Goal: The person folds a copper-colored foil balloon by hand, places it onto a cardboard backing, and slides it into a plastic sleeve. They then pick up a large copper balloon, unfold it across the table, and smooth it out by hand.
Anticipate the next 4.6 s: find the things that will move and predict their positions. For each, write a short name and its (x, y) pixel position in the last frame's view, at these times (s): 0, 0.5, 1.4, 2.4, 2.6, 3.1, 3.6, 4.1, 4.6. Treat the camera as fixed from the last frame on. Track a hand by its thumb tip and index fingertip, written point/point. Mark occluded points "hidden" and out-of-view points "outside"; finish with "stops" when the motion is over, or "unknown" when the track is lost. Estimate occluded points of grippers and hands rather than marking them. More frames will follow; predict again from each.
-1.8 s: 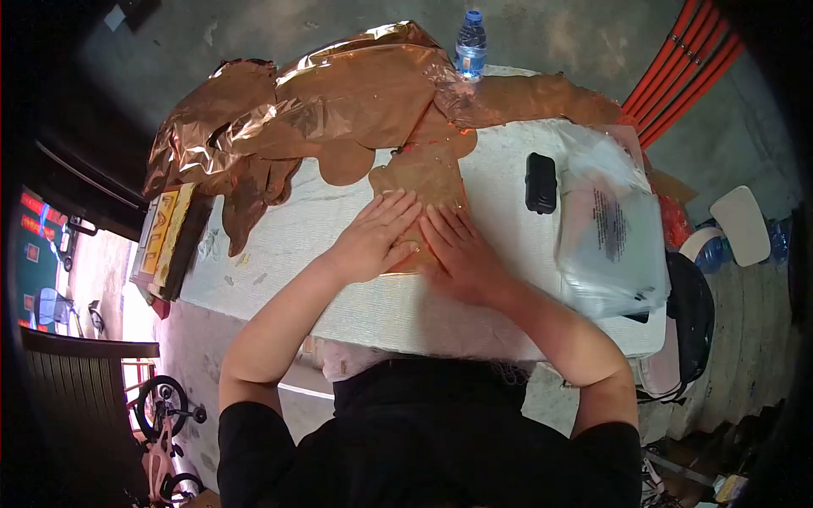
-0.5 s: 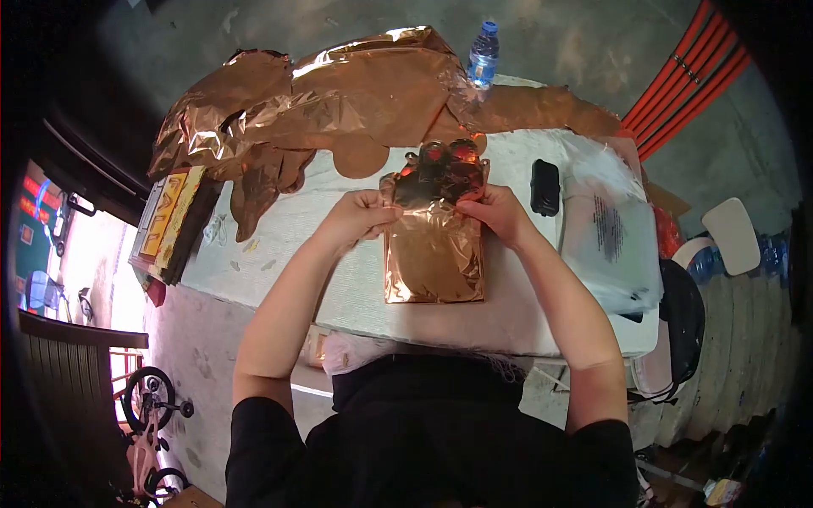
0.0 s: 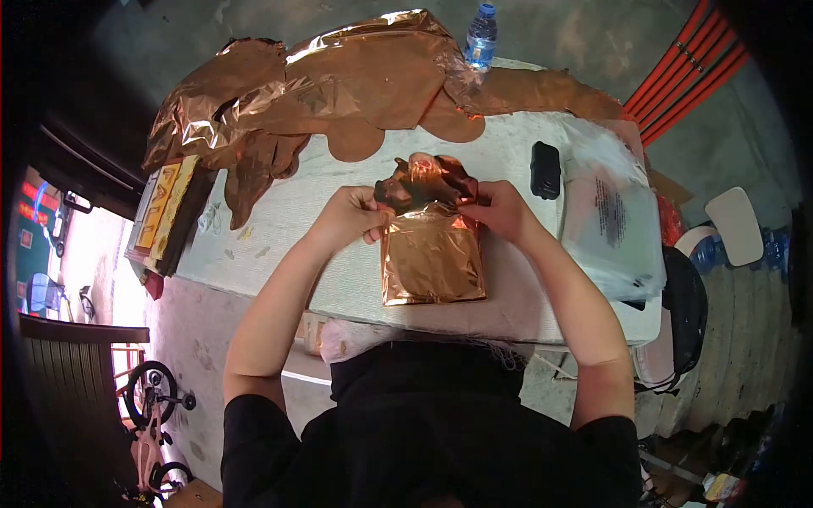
folded copper foil balloon: (431, 235) (431, 264) (426, 265) (424, 266) (436, 260) stops
left hand: (391, 216)/(388, 218) (377, 235)/(383, 229) (394, 275)/(408, 258) (412, 302)/(429, 253) stops
right hand: (461, 210)/(458, 205) (473, 242)/(472, 232) (448, 243)/(433, 213) (432, 257)/(432, 213) (475, 215)/(464, 192) (489, 249)/(481, 235) (484, 270)/(482, 265) (486, 268)/(486, 266) (490, 281)/(482, 273)

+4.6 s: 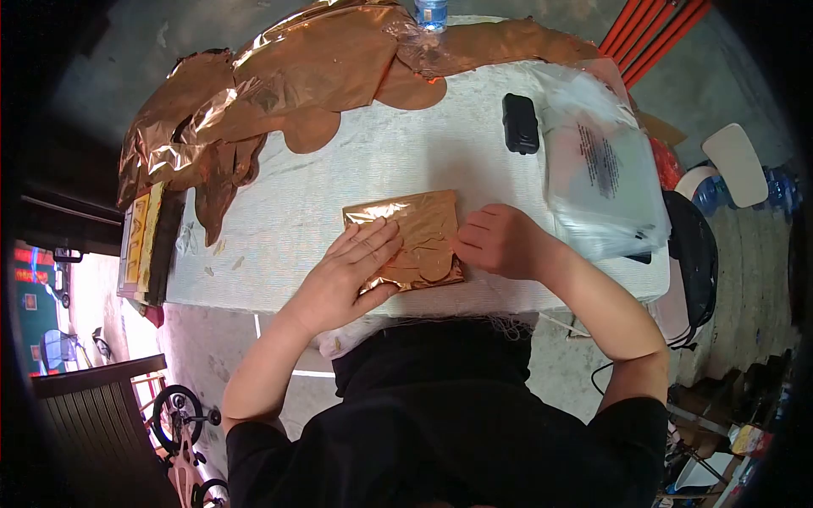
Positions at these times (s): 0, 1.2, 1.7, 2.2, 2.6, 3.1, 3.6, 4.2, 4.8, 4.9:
folded copper foil balloon: (406, 241) (384, 247) stops
left hand: (392, 287)/(399, 241) (324, 226)/(331, 210) (331, 240)/(342, 226) (341, 235)/(343, 225) (350, 242)/(344, 234) (344, 238)/(344, 231) (343, 239)/(332, 231) (350, 237)/(345, 231) (350, 231)/(355, 222) (352, 237)/(355, 225)
right hand: (473, 253)/(462, 246) (403, 246)/(396, 191) stops

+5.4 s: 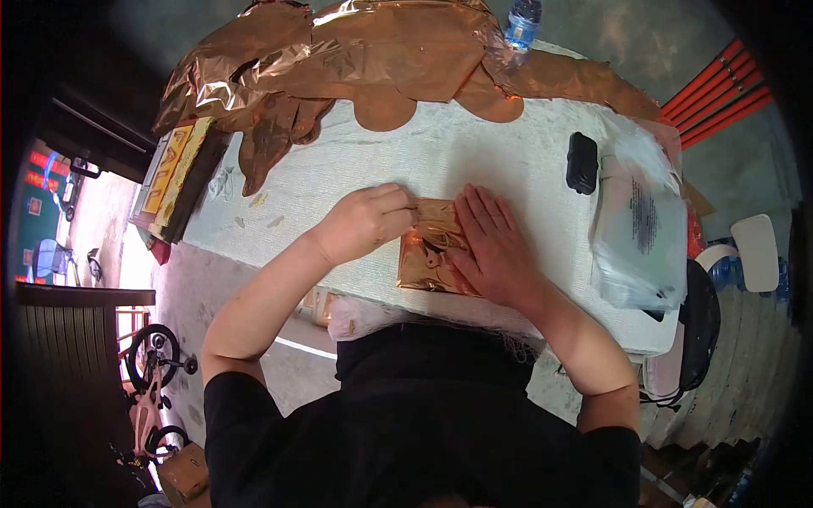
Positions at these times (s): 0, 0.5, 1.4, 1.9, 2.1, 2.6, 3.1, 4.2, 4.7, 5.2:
left hand: (402, 229)/(404, 224) (402, 220)/(411, 212) (396, 225)/(408, 216) (387, 236)/(410, 222) (382, 244)/(410, 225) (396, 222)/(413, 211) (394, 230)/(414, 219) stops

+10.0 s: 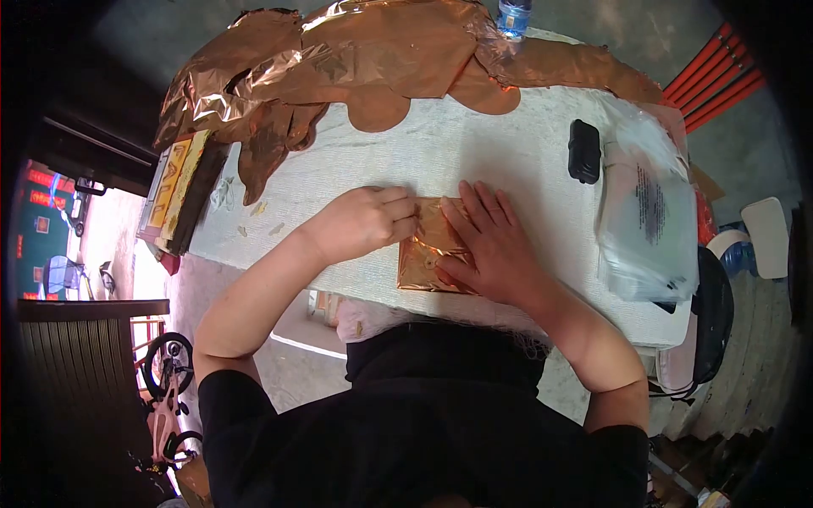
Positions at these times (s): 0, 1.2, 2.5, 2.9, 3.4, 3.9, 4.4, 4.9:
folded copper foil balloon: (442, 245) (440, 245) (448, 245) (453, 246) (453, 248) (449, 276) (452, 273) (460, 201)
left hand: (393, 232)/(410, 222) (402, 240)/(406, 227) (395, 270)/(417, 226) (403, 266)/(413, 229) (410, 293)/(408, 229) (397, 327)/(406, 267) (388, 276)/(413, 255) (411, 234)/(416, 233)
right hand: (443, 262)/(449, 201) (442, 259)/(449, 201) (454, 257)/(471, 195) (474, 266)/(492, 199) unknown

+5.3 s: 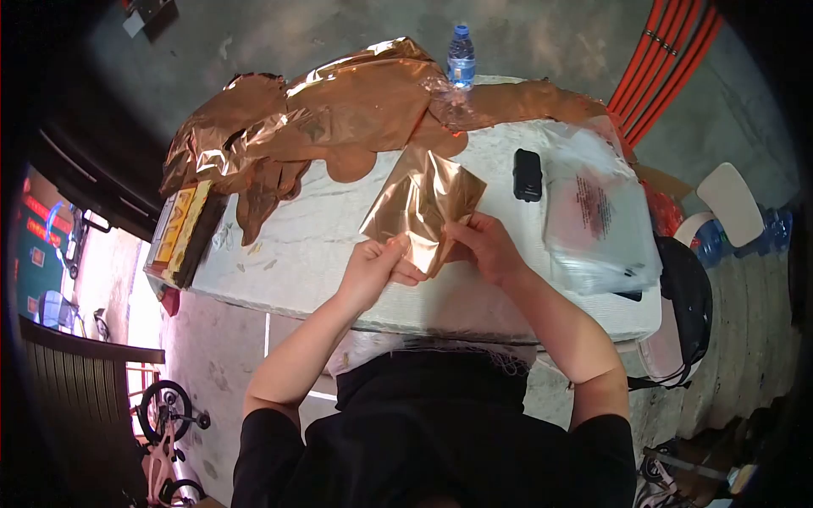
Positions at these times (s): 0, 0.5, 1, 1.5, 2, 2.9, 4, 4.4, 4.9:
folded copper foil balloon: (424, 208) (439, 205) (433, 207) (436, 205) (436, 206) (464, 186) (444, 201) (450, 196) (440, 200)
large copper foil balloon: (343, 114) (343, 114) (343, 114) (325, 117) stops
small white ribbon coil: hidden hidden hidden hidden hidden hidden (210, 244) (392, 254) (391, 254)
left hand: (401, 234)/(416, 257) (362, 245)/(378, 249) (195, 228)/(190, 231) (226, 194)/(211, 167) (201, 181)/(193, 175) (316, 213)/(312, 203) (211, 244)/(214, 243) (373, 258)/(382, 242) (341, 259)/(332, 247)
right hand: (449, 224)/(441, 227) (461, 219)/(454, 223) (458, 217)/(453, 223) (463, 219)/(455, 219) (462, 220)/(456, 216) (490, 205)/(485, 203) (469, 210)/(464, 217) (477, 207)/(468, 212) (467, 213)/(460, 218)

